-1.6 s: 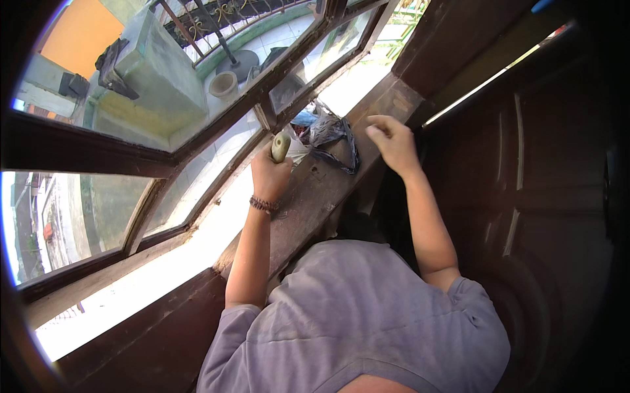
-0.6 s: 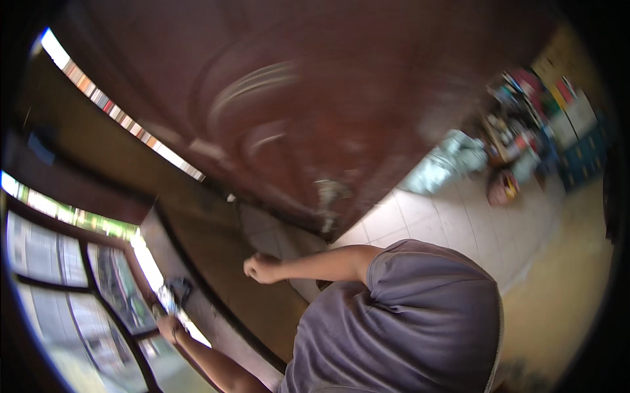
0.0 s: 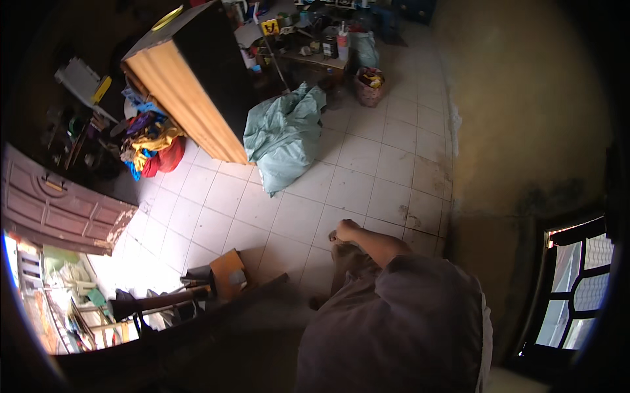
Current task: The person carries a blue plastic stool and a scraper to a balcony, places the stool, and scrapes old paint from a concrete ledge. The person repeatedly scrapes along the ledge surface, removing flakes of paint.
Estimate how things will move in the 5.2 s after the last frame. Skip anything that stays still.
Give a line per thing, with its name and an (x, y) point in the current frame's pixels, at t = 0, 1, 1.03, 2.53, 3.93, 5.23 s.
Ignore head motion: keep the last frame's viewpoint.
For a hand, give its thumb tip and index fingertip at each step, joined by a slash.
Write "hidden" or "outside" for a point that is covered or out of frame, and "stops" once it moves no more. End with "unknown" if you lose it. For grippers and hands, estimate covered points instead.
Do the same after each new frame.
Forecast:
metal scraper with pale handle: hidden hidden hidden (447, 28) (445, 21) (419, 30)
blue plastic stool: hidden hidden hidden outside outside (401, 7)
grey cloth: hidden hidden hidden outside outside (398, 10)
left hand: (217, 357)/(214, 360) (328, 108)/(316, 120) (336, 98)/(326, 106) (410, 2)/(405, 2) (389, 7)/(383, 6) (397, 9)/(396, 10)
right hand: (339, 236)/(341, 234) (454, 169)/(454, 171) (456, 169)/(457, 170) (442, 28)/(443, 30) (440, 20)/(441, 24) (415, 28)/(417, 33)

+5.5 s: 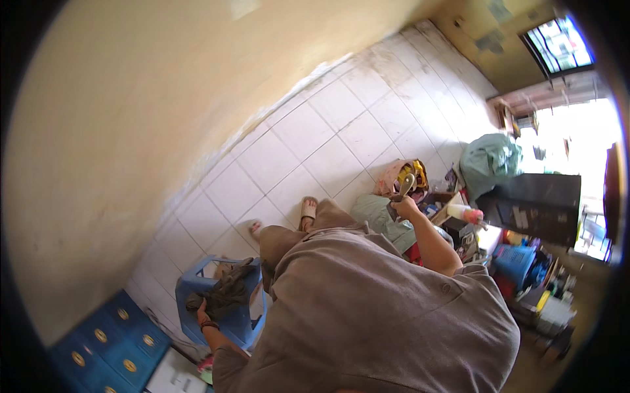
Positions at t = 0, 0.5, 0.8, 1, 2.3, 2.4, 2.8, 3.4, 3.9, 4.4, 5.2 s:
metal scraper with pale handle: (402, 195) (452, 176) (456, 183) (456, 178) (536, 159) (540, 163) (532, 186) (548, 215) (563, 174) (560, 160) (583, 167)
blue plastic stool: (222, 300) (274, 155) (331, 90) (390, 60) (515, 75) (518, 79) (527, 94) (545, 126) (558, 148) (567, 155) (560, 147)
grey cloth: (224, 292) (285, 149) (333, 96) (390, 63) (510, 79) (513, 82) (524, 94) (541, 127) (554, 146) (564, 155) (578, 162)
left hand: (202, 296)/(207, 297) (252, 154)/(252, 164) (305, 90)/(300, 100) (368, 52)/(362, 57) (505, 68)/(500, 67) (508, 71)/(502, 70) (519, 84)/(513, 83) (538, 112)/(533, 113) (551, 136)/(547, 138) (562, 145)/(556, 149) (556, 139)/(549, 142)
right hand: (391, 204)/(389, 198) (441, 176)/(441, 174) (451, 179)/(448, 181) (452, 176)/(449, 178) (535, 154)/(534, 155) (539, 158)/(538, 160) (532, 180)/(529, 182) (546, 209)/(544, 210) (563, 173)/(561, 172) (560, 163)/(560, 160) (581, 166)/(581, 165)

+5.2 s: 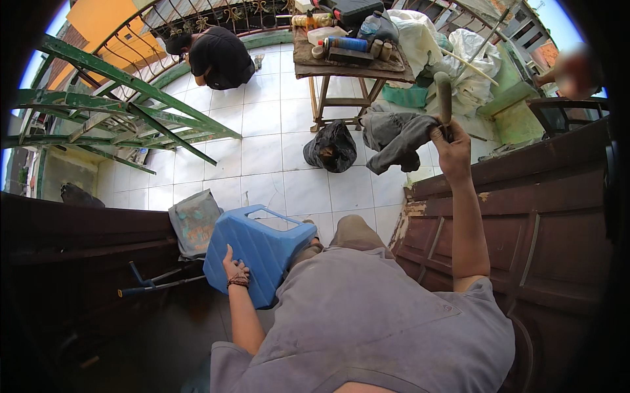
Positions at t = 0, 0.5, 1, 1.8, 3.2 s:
metal scraper with pale handle: (445, 113) outside outside (324, 106) hidden
blue plastic stool: (256, 251) (248, 237) (249, 201) (256, 105) outside
grey cloth: (396, 138) (425, 64) outside outside hidden
left hand: (228, 244)/(237, 261) (223, 240)/(232, 258) (234, 203)/(233, 221) (247, 94)/(228, 106) unknown
right hand: (429, 126)/(429, 119) outside outside (322, 111)/(322, 117) outside

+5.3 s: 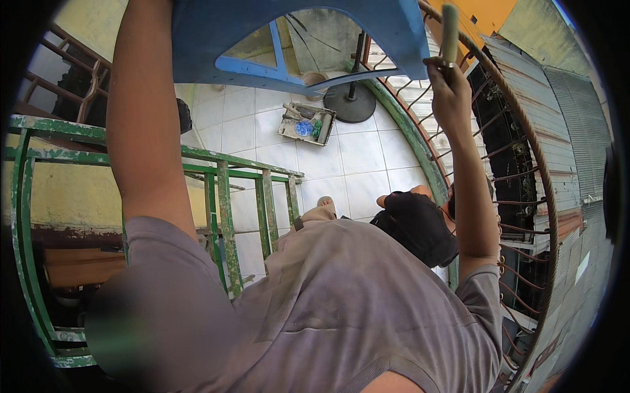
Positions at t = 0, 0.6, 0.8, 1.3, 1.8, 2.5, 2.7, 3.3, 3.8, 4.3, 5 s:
metal scraper with pale handle: (449, 57) (336, 47) (317, 34) (273, 40) (249, 34) (253, 28) (270, 37) outside outside (249, 12) (253, 51)
blue plastic stool: (295, 39) outside (235, 2) (196, 27) (191, 43) (209, 34) (220, 41) (233, 60) (240, 59) (240, 59) (232, 66)
right hand: (435, 66)/(428, 63) (338, 47)/(337, 46) (320, 35)/(320, 36) (276, 41)/(276, 41) (243, 39)/(245, 41) (248, 30)/(251, 32) (264, 39)/(267, 42) outside outside (246, 12)/(248, 14) (249, 52)/(252, 56)

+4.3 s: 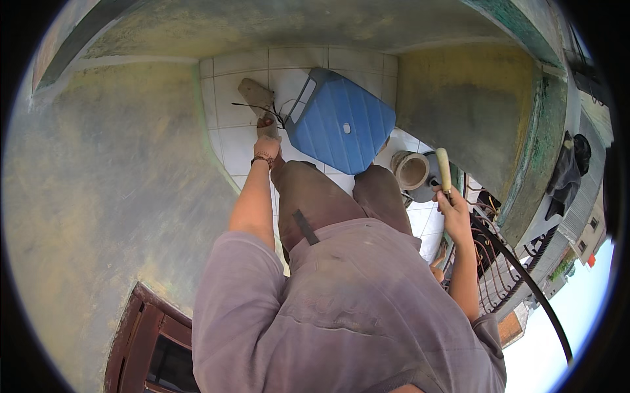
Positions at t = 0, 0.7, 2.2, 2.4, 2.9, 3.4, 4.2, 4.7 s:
metal scraper with pale handle: (446, 187) (372, 129) (363, 57) (371, 48) (385, 48) (381, 53) (370, 74) (355, 54)
blue plastic stool: (340, 123) (326, 144) (309, 96) stops
left hand: (282, 136)/(273, 142) (300, 163)/(286, 162) unknown
right hand: (445, 192)/(441, 188) (367, 135)/(366, 137) (357, 44)/(353, 59) (375, 34)/(364, 53) (391, 34)/(366, 40) (363, 54)/(357, 55) (363, 68)/(360, 72) (346, 48)/(342, 52)

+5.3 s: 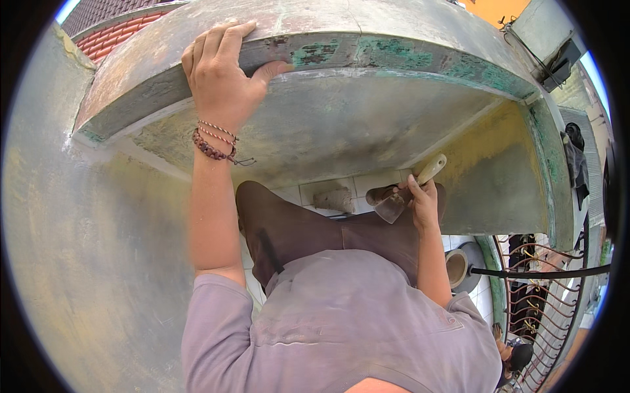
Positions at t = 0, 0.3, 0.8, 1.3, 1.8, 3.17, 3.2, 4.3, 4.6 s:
metal scraper with pale handle: (411, 189) (425, 178) (423, 174) (416, 177) (403, 163) (207, 174) (202, 173) (144, 150) (135, 148)
left hand: (288, 66)/(256, 26) (269, 57)/(251, 35) (254, 65)/(240, 33) (258, 64)/(245, 32) (134, 116)/(107, 129) (189, 171)/(199, 161) (180, 167)/(190, 157) (113, 142)/(131, 130) (106, 143)/(125, 130)
right hand: (411, 175)/(410, 174) (441, 159)/(430, 163) (445, 149)/(428, 152) (430, 154)/(419, 156) (413, 135)/(406, 141) (219, 189)/(219, 170) (218, 190)/(217, 166) (151, 169)/(151, 142) (146, 167)/(148, 142)

